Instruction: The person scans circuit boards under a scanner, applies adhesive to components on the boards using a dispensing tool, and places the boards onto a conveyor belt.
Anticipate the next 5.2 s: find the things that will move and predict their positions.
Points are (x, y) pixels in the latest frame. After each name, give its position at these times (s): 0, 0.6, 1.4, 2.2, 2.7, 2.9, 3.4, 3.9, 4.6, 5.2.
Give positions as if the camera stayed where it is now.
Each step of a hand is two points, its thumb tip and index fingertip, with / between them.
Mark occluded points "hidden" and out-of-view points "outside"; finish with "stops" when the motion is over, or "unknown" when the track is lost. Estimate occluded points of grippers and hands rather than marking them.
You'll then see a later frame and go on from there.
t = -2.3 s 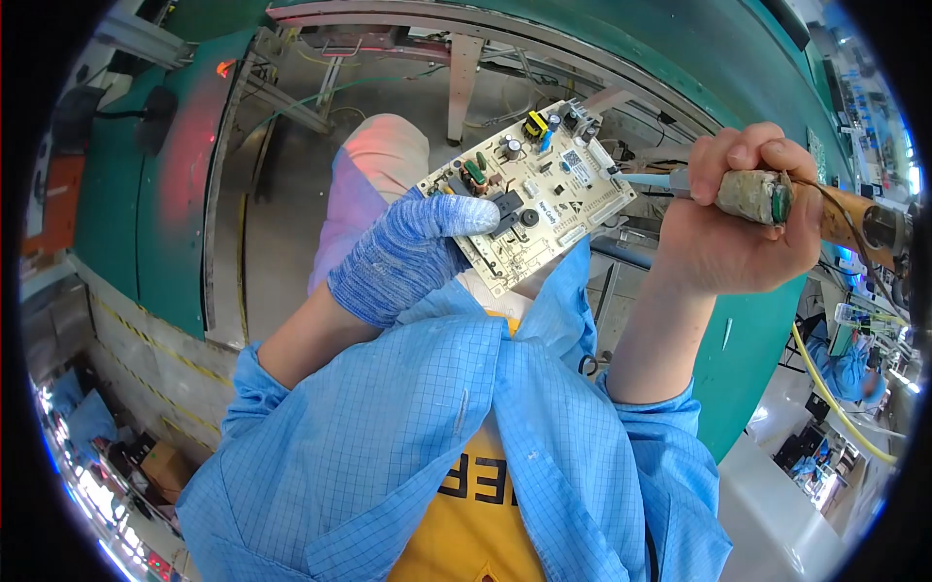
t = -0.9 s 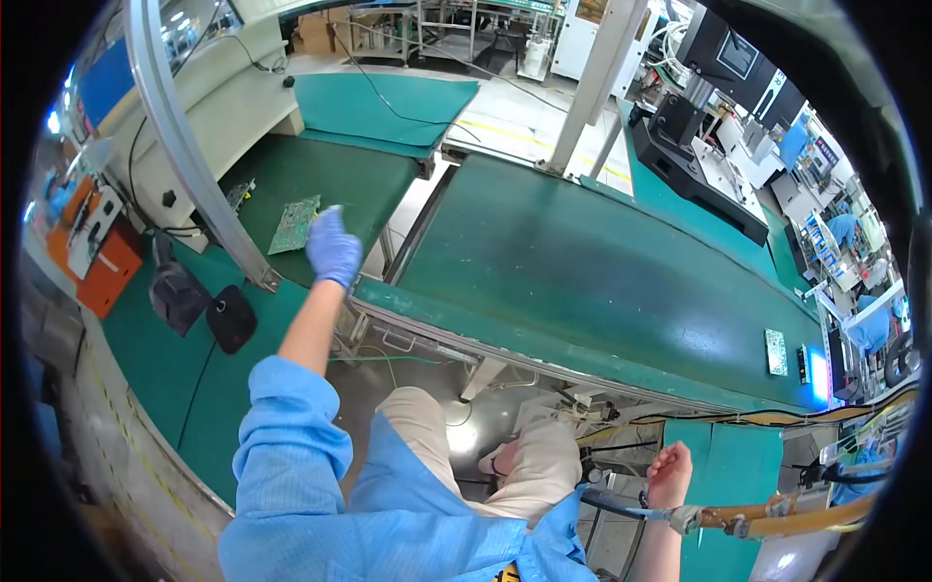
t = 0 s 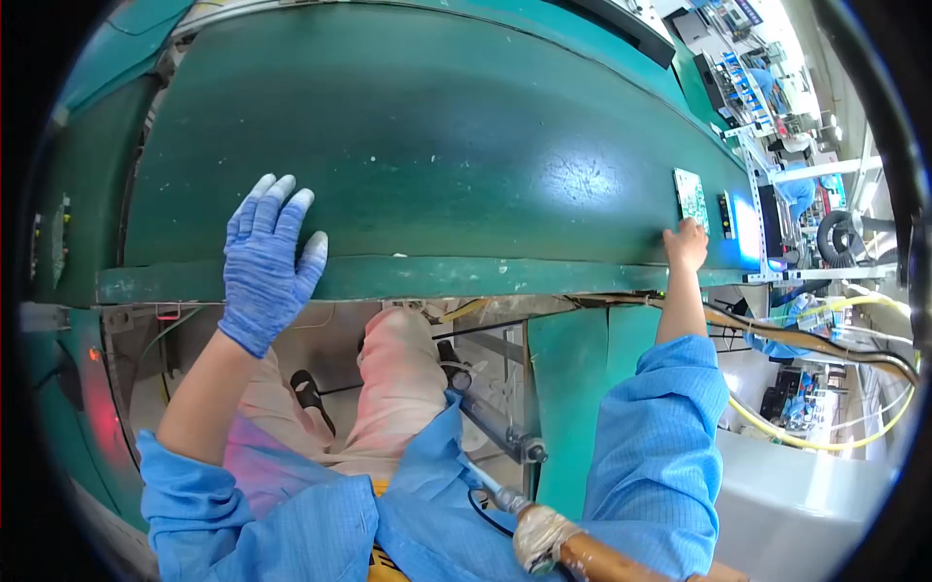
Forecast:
cream and green circuit board: (690, 201) (688, 194) (431, 256) hidden hidden hidden hidden hidden outside outside
adhesive dispensing tool with blue nozzle: (545, 537) (545, 537) (545, 537) (529, 558) outside outside outside outside outside outside
left hand: (309, 236)/(304, 193) (307, 238)/(300, 204) (373, 345)/(334, 257) (159, 483)/(135, 448) (101, 504)/(87, 473) (100, 502)/(85, 464) unknown
right hand: (672, 234)/(682, 228) (688, 223)/(691, 221) (544, 307)/(544, 307) outside/(611, 528) outside outside outside outside outside outside

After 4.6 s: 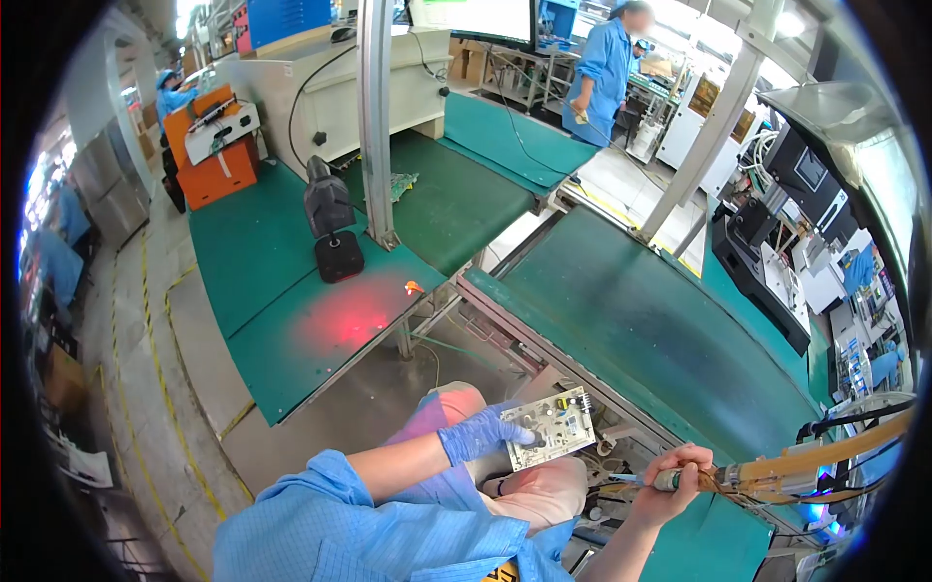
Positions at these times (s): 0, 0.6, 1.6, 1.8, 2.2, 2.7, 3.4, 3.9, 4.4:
cream and green circuit board: (548, 428) (550, 448) (572, 476) (574, 479) (576, 479) (574, 478) (568, 482) stops
adhesive dispensing tool with blue nozzle: (668, 480) (663, 475) (656, 464) (654, 464) (656, 466) (657, 469) (662, 466) stops
left hand: (529, 437)/(538, 416) (530, 451)/(548, 435) (558, 482)/(574, 454) (560, 484)/(579, 455) (565, 484)/(583, 455) (562, 484)/(578, 453) (557, 480)/(574, 461) stops
right hand: (696, 463)/(685, 457) (689, 460)/(678, 451) (682, 455)/(667, 435) (678, 454)/(667, 437) (679, 457)/(669, 439) (688, 464)/(667, 443) (685, 461)/(676, 442) (698, 465)/(680, 443) (690, 466)/(680, 446)

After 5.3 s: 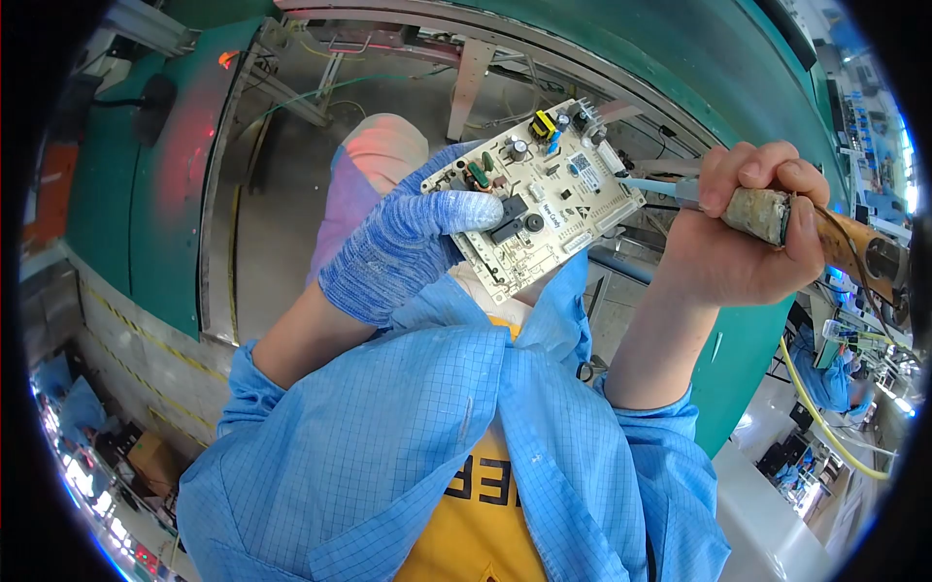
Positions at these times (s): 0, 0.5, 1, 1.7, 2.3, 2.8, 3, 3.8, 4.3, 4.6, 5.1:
cream and green circuit board: (533, 199) (450, 93) (376, 16) outside stops
cream and green circuit board: hidden hidden (817, 176) (817, 176) (817, 176) (817, 176) (817, 176) (819, 168) (817, 171) (819, 153) (761, 72)
adhesive dispensing tool with blue nozzle: (759, 214) (764, 218) (770, 226) (779, 237) (790, 250) (617, 423) stops
right hand: (813, 223)/(792, 171) (828, 235)/(798, 171) (819, 238)/(792, 190) (828, 242)/(793, 206) (856, 300)/(814, 222) (756, 107)/(750, 109) (751, 100)/(750, 107) (812, 189)/(819, 190) (815, 191)/(817, 195) (817, 166)/(818, 173) (818, 93)/(811, 96)

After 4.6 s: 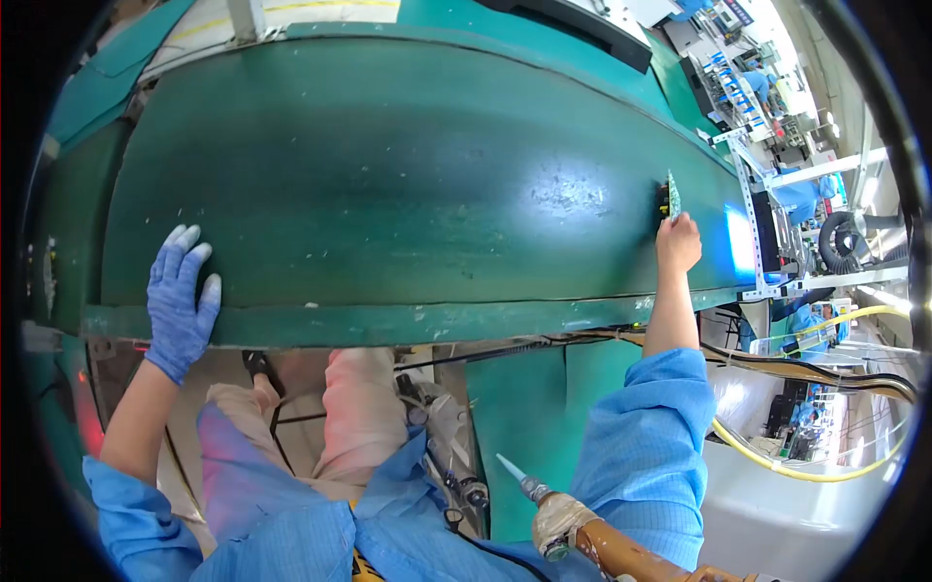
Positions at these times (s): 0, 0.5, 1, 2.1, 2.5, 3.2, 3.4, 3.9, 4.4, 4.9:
cream and green circuit board: (671, 198) (483, 212) (236, 451) hidden hidden hidden hidden hidden hidden hidden
left hand: (205, 279)/(202, 248) (204, 287)/(189, 258) (142, 477)/(184, 335) unknown
right hand: (672, 220)/(676, 226) (587, 201)/(576, 211) (607, 164)/(494, 185) (589, 403)/(585, 401) (581, 403)/(576, 403) (583, 405)/(577, 403) (585, 400)/(578, 399) (580, 396)/(575, 394) stops

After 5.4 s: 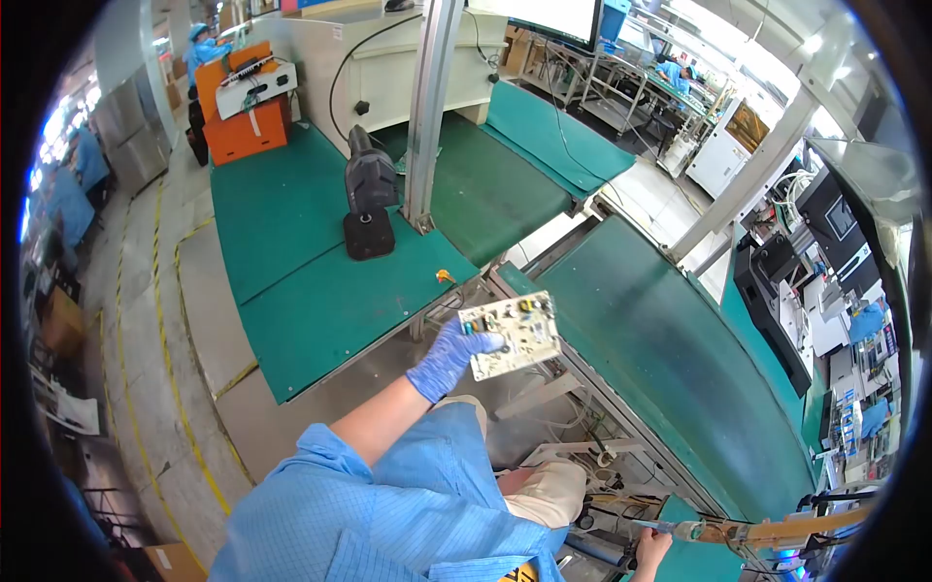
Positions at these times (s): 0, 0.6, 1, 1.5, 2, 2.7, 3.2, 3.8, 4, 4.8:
cream and green circuit board: (510, 335) (578, 391) (606, 373) (637, 322) (638, 310) (633, 318) (627, 312) (635, 321) (653, 316) (652, 312)
left hand: (499, 341)/(500, 321) (574, 394)/(580, 372) (595, 364)/(605, 355) (621, 323)/(628, 313) (619, 313)/(628, 304) (615, 314)/(621, 308) (607, 312)/(615, 305) (620, 316)/(628, 306) (639, 315)/(646, 306) (636, 313)/(643, 301)
right hand: (651, 528)/(649, 528) (650, 523)/(650, 525) (660, 523)/(660, 521) (660, 526)/(659, 525) (655, 516)/(656, 514) (666, 529)/(666, 528) outside outside stops

